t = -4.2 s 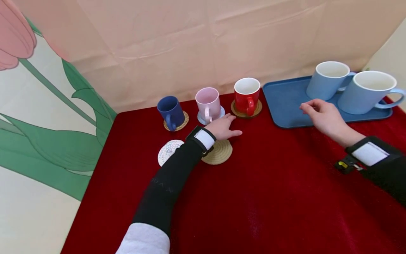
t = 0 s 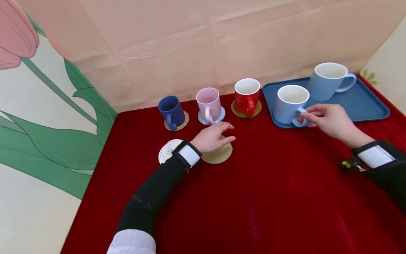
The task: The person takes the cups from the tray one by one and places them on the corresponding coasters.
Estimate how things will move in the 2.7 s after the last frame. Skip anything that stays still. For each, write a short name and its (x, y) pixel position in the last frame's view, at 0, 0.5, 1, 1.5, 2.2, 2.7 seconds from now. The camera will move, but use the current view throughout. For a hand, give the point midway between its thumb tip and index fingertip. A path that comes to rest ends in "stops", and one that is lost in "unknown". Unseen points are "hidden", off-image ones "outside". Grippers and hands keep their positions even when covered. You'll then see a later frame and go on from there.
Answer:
left hand: (244, 134) (252, 132) (284, 118) (304, 118) (305, 119) (298, 118)
right hand: (312, 115) (299, 117) (323, 114) unknown

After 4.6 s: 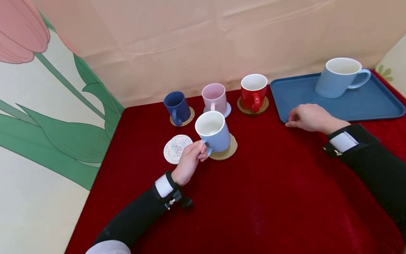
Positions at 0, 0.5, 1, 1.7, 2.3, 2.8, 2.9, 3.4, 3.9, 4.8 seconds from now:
light blue mug: (213, 131) (192, 135) (174, 137) (171, 140) (172, 141) (172, 141) (172, 141) (172, 141) (171, 142) (170, 139)
left hand: (214, 148) (195, 151) (183, 151) (180, 155) (181, 156) (181, 156) (181, 156) (181, 155) (178, 159) (243, 134)
right hand: (299, 125) (299, 125) (299, 126) (299, 127) (299, 126) (300, 126) (300, 126) (300, 126) (300, 127) (330, 97)

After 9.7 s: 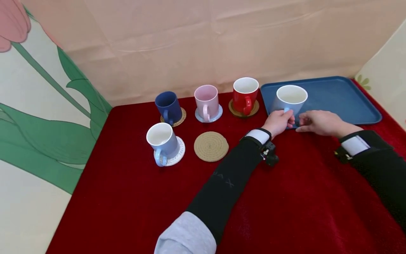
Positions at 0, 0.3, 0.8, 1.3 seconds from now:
light blue mug: (289, 103) (289, 103) (288, 100) (272, 112)
left hand: (304, 116) (301, 116) (297, 115) (279, 127)

